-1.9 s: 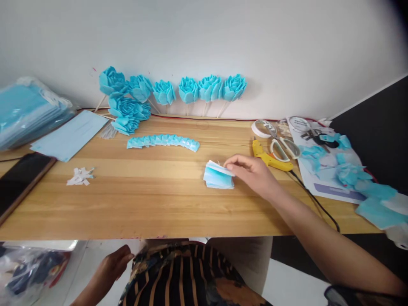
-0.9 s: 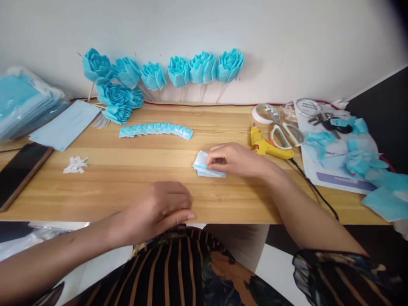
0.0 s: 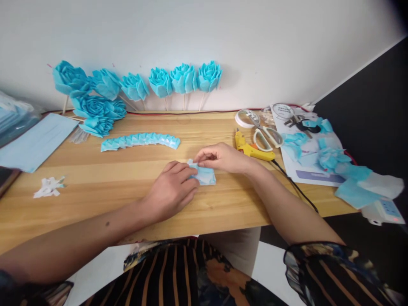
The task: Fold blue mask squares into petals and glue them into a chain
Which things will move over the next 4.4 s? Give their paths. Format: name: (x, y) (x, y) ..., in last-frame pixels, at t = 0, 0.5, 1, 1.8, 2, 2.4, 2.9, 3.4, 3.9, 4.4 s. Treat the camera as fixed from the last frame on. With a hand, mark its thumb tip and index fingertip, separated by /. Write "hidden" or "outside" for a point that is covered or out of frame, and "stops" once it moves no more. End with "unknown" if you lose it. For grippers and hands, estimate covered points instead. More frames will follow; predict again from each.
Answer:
blue and white mask square: (203, 173) (206, 157) (207, 157) (204, 167) (204, 167) (205, 170) (207, 171) (191, 162) (193, 155) (186, 156)
left hand: (196, 187)/(197, 187) (198, 189)/(196, 190) (194, 185)/(201, 183) (190, 177)/(195, 177) (188, 165)/(191, 164) (202, 160)/(200, 160) (202, 162)/(197, 167) (182, 159)/(175, 159) (189, 150)/(183, 151) (176, 141)/(186, 137)
right hand: (199, 166)/(194, 164) (209, 140)/(203, 133) (211, 138)/(204, 134) (208, 150)/(204, 153) (211, 153)/(206, 154) (211, 159)/(207, 160) (207, 161)/(206, 159) (205, 162)/(206, 160) (213, 130)/(195, 136) (196, 155)/(188, 143)

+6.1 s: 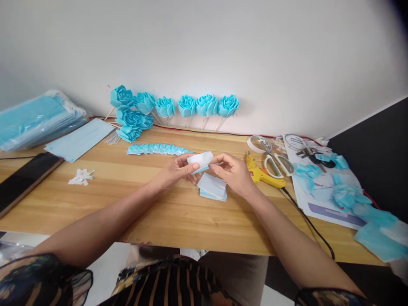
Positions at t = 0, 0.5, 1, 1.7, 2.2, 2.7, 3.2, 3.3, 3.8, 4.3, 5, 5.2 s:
blue and white mask square: (200, 162) (200, 160) (204, 174) (212, 157) (203, 158) (205, 167) (204, 172) (201, 169) (204, 172) (208, 166) (207, 170) (207, 170)
left hand: (202, 165)/(202, 162) (200, 167)/(198, 155) (194, 168)/(195, 142) (200, 170)/(198, 173) (200, 163)/(191, 172) (195, 161)/(194, 143) (201, 166)/(202, 172) (201, 167)/(199, 171) (200, 164)/(199, 174) (203, 170)/(202, 172) (201, 168)/(198, 173) (200, 168)/(199, 174)
right hand: (210, 165)/(211, 166) (211, 163)/(212, 143) (220, 167)/(208, 175) (215, 160)/(218, 147) (209, 164)/(210, 150) (218, 165)/(212, 169) (217, 168)/(210, 175) (220, 166)/(208, 169) (211, 166)/(208, 172) (213, 164)/(211, 170) (209, 169)/(210, 177) (209, 170)/(210, 178)

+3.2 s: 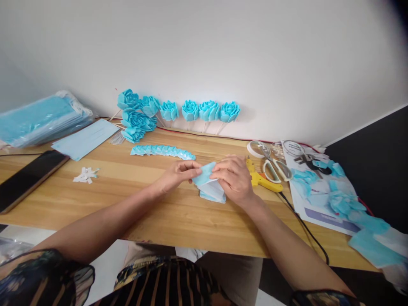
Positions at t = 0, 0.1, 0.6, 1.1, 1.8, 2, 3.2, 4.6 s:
right hand: (217, 171)/(211, 177) (220, 169)/(209, 171) (212, 169)/(209, 174) (214, 167)/(211, 173) (210, 172)/(210, 179) (210, 172)/(211, 180) (207, 174)/(207, 178) (207, 170)/(212, 182)

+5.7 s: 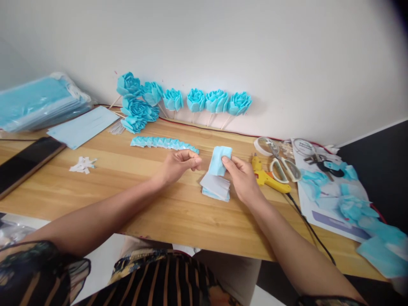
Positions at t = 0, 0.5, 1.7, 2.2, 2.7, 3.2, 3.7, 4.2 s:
blue and white mask square: (219, 161) (223, 157) (222, 157) (221, 159) (222, 158) stops
left hand: (205, 160)/(197, 165) (137, 97)/(137, 130) unknown
right hand: (222, 158)/(223, 170) (226, 156)/(227, 168) (225, 155)/(229, 167) (224, 156)/(231, 170) (224, 156)/(230, 169) (226, 156)/(229, 168) (232, 155)/(231, 168) (229, 155)/(229, 168)

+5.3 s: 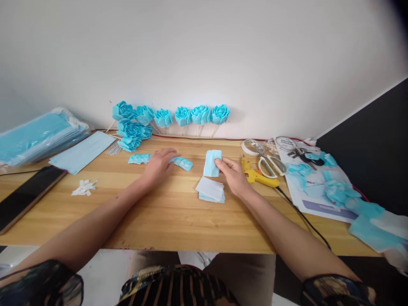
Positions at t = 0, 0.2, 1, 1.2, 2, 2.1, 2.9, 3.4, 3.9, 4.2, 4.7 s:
blue and white mask square: (212, 163) (212, 164) (204, 169) (202, 170) (202, 169) (202, 169) (208, 162) (201, 164) (197, 159) (200, 161) (202, 161)
left hand: (172, 161)/(180, 157) (170, 161)/(176, 166) (205, 169)/(199, 172) (202, 170)/(195, 174) (198, 164)/(194, 175) (198, 164)/(194, 175) (190, 156)/(196, 167) (195, 159)/(203, 164) (192, 161)/(196, 155) (194, 162)/(199, 156) (192, 160)/(199, 152)
right hand: (215, 160)/(217, 171) (215, 161)/(215, 171) (219, 160)/(212, 172) (218, 160)/(210, 170) (212, 165)/(210, 169) (210, 167)/(211, 168) (215, 161)/(217, 164) (208, 173)/(202, 174) (220, 165)/(209, 156) (212, 167)/(209, 166) (213, 165)/(213, 165)

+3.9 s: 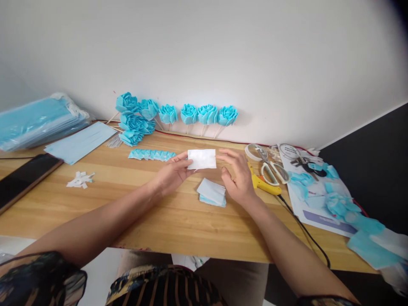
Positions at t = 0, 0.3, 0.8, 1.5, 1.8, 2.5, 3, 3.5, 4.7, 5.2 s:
blue and white mask square: (201, 159) (205, 162) (207, 162) (206, 160) (205, 161) (211, 163) (206, 163) (202, 165) (204, 166) (205, 167)
left hand: (196, 161)/(201, 155) (199, 163)/(204, 157) (198, 161)/(204, 152) (203, 169)/(199, 144) (202, 169)/(196, 143) (200, 163)/(195, 141) (203, 168)/(203, 175) (202, 166)/(201, 173) (206, 172)/(202, 172) (206, 174)/(204, 177)
right hand: (225, 167)/(215, 158) (217, 169)/(214, 168) (217, 167)/(218, 167) (216, 165)/(217, 165) (214, 167)/(215, 164) (213, 169)/(212, 153) (210, 173)/(211, 153) (216, 172)/(211, 159) (210, 176)/(207, 178) (211, 173)/(212, 173)

